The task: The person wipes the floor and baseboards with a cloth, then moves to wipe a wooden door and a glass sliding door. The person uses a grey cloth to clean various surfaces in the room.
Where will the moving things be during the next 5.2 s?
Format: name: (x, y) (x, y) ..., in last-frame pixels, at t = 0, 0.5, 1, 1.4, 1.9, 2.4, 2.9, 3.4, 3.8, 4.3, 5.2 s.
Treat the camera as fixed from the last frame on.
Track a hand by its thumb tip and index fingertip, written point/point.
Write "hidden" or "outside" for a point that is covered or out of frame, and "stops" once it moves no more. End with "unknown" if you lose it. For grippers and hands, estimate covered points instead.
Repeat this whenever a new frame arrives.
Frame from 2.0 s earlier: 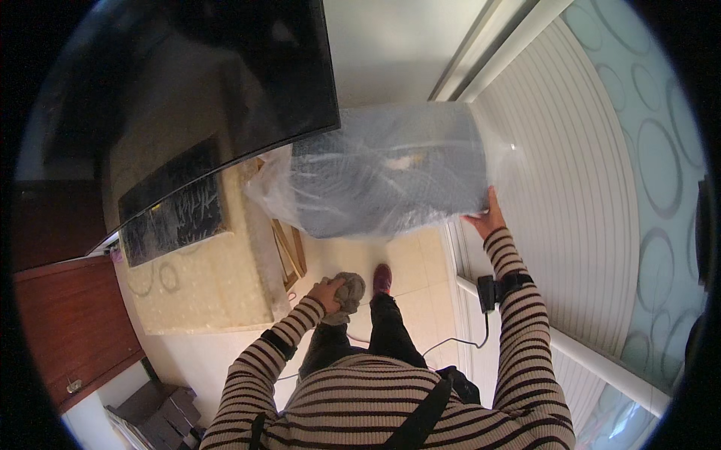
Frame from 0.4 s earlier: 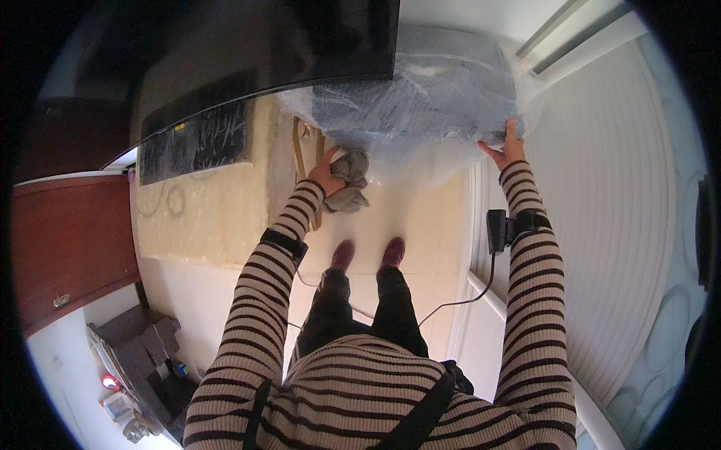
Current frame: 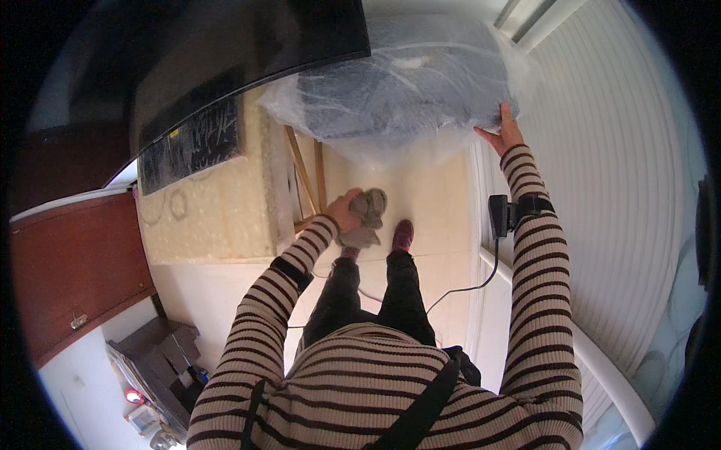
grey cleaning cloth: (365, 216) (357, 244) (363, 186) (369, 177) (373, 189) (385, 201) (391, 211) (429, 293) (467, 352) (443, 323) (420, 297)
white ribbed sliding wardrobe door: (496, 332) (496, 332) (496, 332) (496, 332) (496, 332) (496, 332) (496, 332) (496, 332) (541, 373) (548, 365) (551, 294)
left hand: (357, 221)/(359, 188) (348, 249)/(356, 220) (354, 189)/(362, 165) (362, 175)/(374, 155) (370, 184)/(382, 166) (389, 198)/(401, 184) (397, 205)/(408, 194) (440, 282)/(436, 278) (467, 338)/(472, 342) (450, 314)/(452, 314) (427, 282)/(423, 282)
right hand: (504, 100)/(497, 108) (452, 178)/(443, 178) (496, 226)/(486, 223) (456, 302)/(451, 301) (434, 338)/(428, 338) (376, 372)/(371, 368) (395, 389)/(395, 384) (486, 421)/(492, 420) (519, 420)/(523, 423) (518, 427)/(518, 428) (512, 385)/(527, 376)

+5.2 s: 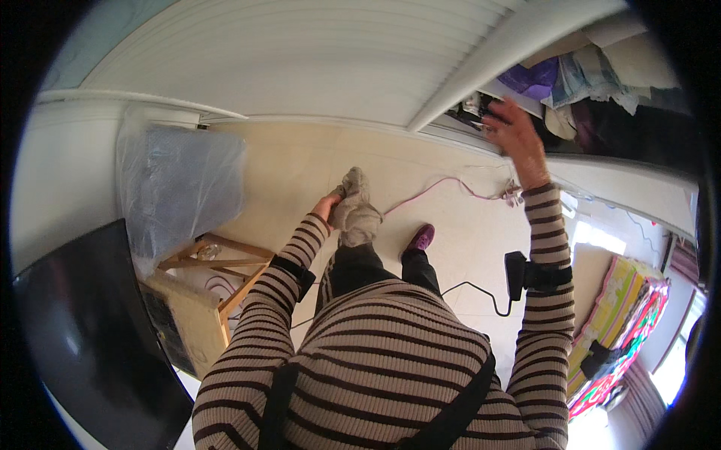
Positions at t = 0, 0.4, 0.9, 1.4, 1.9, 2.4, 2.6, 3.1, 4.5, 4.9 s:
grey cleaning cloth: (356, 208) (367, 205) (382, 187) (375, 133) (354, 126) (380, 156) (359, 134) (346, 123) (430, 136) (428, 134)
white ribbed sliding wardrobe door: (310, 56) (277, 61) (277, 61) (275, 69) (304, 77) (374, 117) stops
left hand: (336, 197)/(343, 198) (356, 185)/(362, 190) (373, 166)/(371, 170) (371, 119)/(351, 92) (348, 116)/(325, 96) (374, 149)/(361, 147) (356, 133)/(343, 127) (341, 121)/(328, 115) (427, 129)/(424, 119) (428, 133)/(427, 122)
right hand: (501, 136)/(504, 102) (459, 263)/(455, 255) (465, 326)/(460, 328) (486, 327)/(479, 326) (511, 295)/(510, 291) (537, 265)/(538, 260) (540, 254)/(541, 250) (539, 240)/(539, 238) (537, 234)/(536, 232) (539, 240)/(537, 238)

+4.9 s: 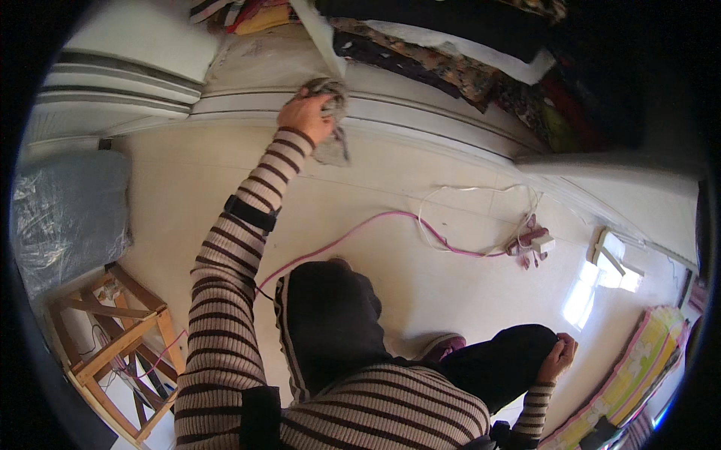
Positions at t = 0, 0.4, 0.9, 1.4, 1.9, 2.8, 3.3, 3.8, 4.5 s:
grey cleaning cloth: (330, 118) (460, 137) (492, 186) (369, 158) (431, 186) (178, 149) (186, 135) (224, 131) (373, 137)
left hand: (328, 116)/(329, 94) (470, 149)/(464, 138) (495, 161)/(495, 154) (344, 143)/(362, 132) (395, 186)/(423, 158) (163, 148)/(163, 156) (180, 128)/(172, 138) (228, 126)/(212, 120) (382, 150)/(366, 121)
right hand: (563, 342)/(561, 337) (563, 354)/(560, 351) (563, 341)/(561, 336) (562, 336)/(559, 332) (467, 278)/(484, 228) (539, 263)/(534, 252) (569, 301)/(568, 295) (564, 300)/(562, 293) (563, 334)/(562, 327)

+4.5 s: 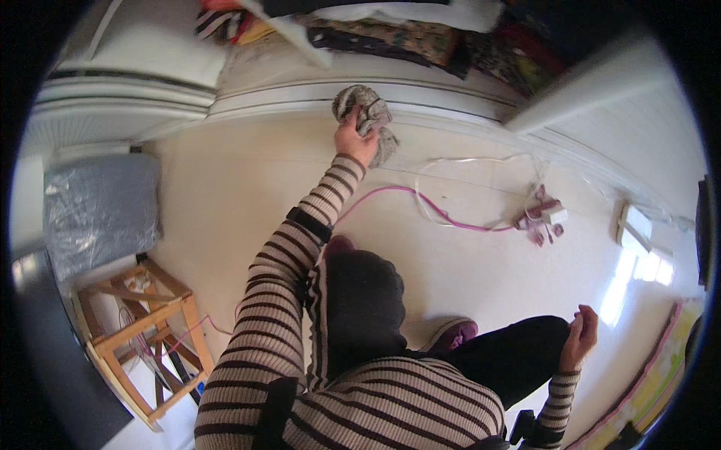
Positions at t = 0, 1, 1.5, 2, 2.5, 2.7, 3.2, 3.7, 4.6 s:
grey cleaning cloth: (366, 118) (506, 186) (364, 145) (394, 169) (407, 184) (408, 191) (381, 220) (408, 202) (403, 210)
white ribbed sliding wardrobe door: (625, 135) (625, 135) (625, 135) (625, 135) hidden (659, 105) (467, 24) (400, 28) (300, 28)
left hand: (375, 129)/(358, 104) (493, 192)/(518, 166) (363, 151)/(362, 130) (389, 176)/(401, 151) (402, 194)/(421, 164) (399, 200)/(422, 173) (396, 203)/(412, 174) (395, 208)/(425, 184) (397, 217)/(422, 193)
right hand: (581, 317)/(580, 309) (578, 318)/(578, 309) (574, 287)/(576, 274) (580, 123)/(612, 96) (565, 101)/(586, 73) (500, 81)/(519, 36) (236, 129)/(237, 59) (657, 178)/(674, 188) (625, 121)/(639, 58)

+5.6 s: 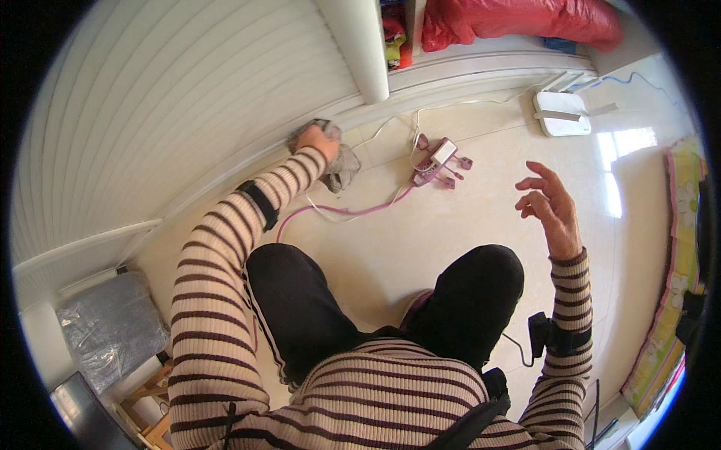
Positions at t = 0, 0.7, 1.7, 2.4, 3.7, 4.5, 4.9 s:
grey cleaning cloth: (329, 154) (421, 88) (416, 97) (530, 164) (522, 185) (279, 162) (348, 122)
left hand: (336, 138)/(321, 138) (415, 100)/(419, 89) (400, 102)/(411, 81) (526, 152)/(531, 153) (531, 206)/(515, 168) (286, 166)/(259, 161) (359, 133)/(348, 121)
right hand: (535, 191)/(530, 165) (532, 190)/(523, 174) (596, 211)/(584, 207) (559, 202)/(543, 189) (543, 209)/(538, 181) (569, 194)/(560, 188) (562, 200)/(554, 189)

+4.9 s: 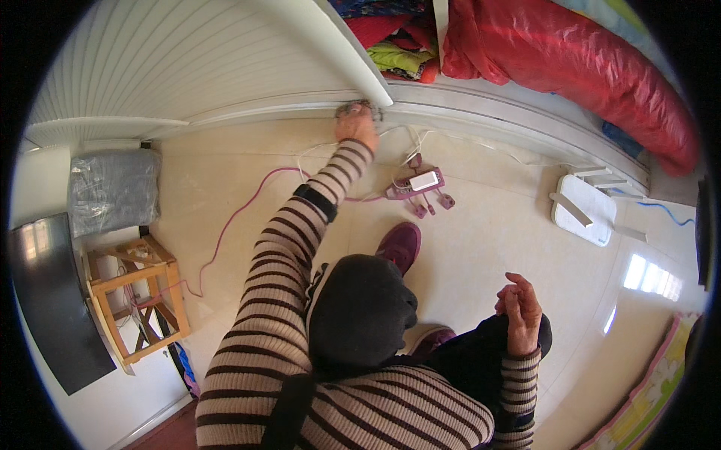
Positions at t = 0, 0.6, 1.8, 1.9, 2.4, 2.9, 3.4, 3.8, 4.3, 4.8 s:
grey cleaning cloth: (358, 112) (319, 119) (524, 121) (534, 127) (441, 104) (484, 136) (463, 112) (562, 134) (528, 131) (570, 138)
left hand: (363, 127)/(360, 111) (330, 120)/(322, 109) (548, 134)/(548, 129) (555, 142)/(556, 135) (426, 115)/(425, 105) (475, 144)/(486, 131) (467, 125)/(473, 113) (564, 145)/(570, 143) (526, 138)/(533, 134) (569, 152)/(579, 120)
right hand: (509, 294)/(508, 278) (504, 290)/(499, 276) (527, 326)/(524, 317) (527, 325)/(525, 315) (514, 311)/(511, 301) (513, 305)/(510, 295) (509, 310)/(506, 300) (522, 338)/(521, 329) (581, 342)/(580, 330) (596, 356)/(594, 343)

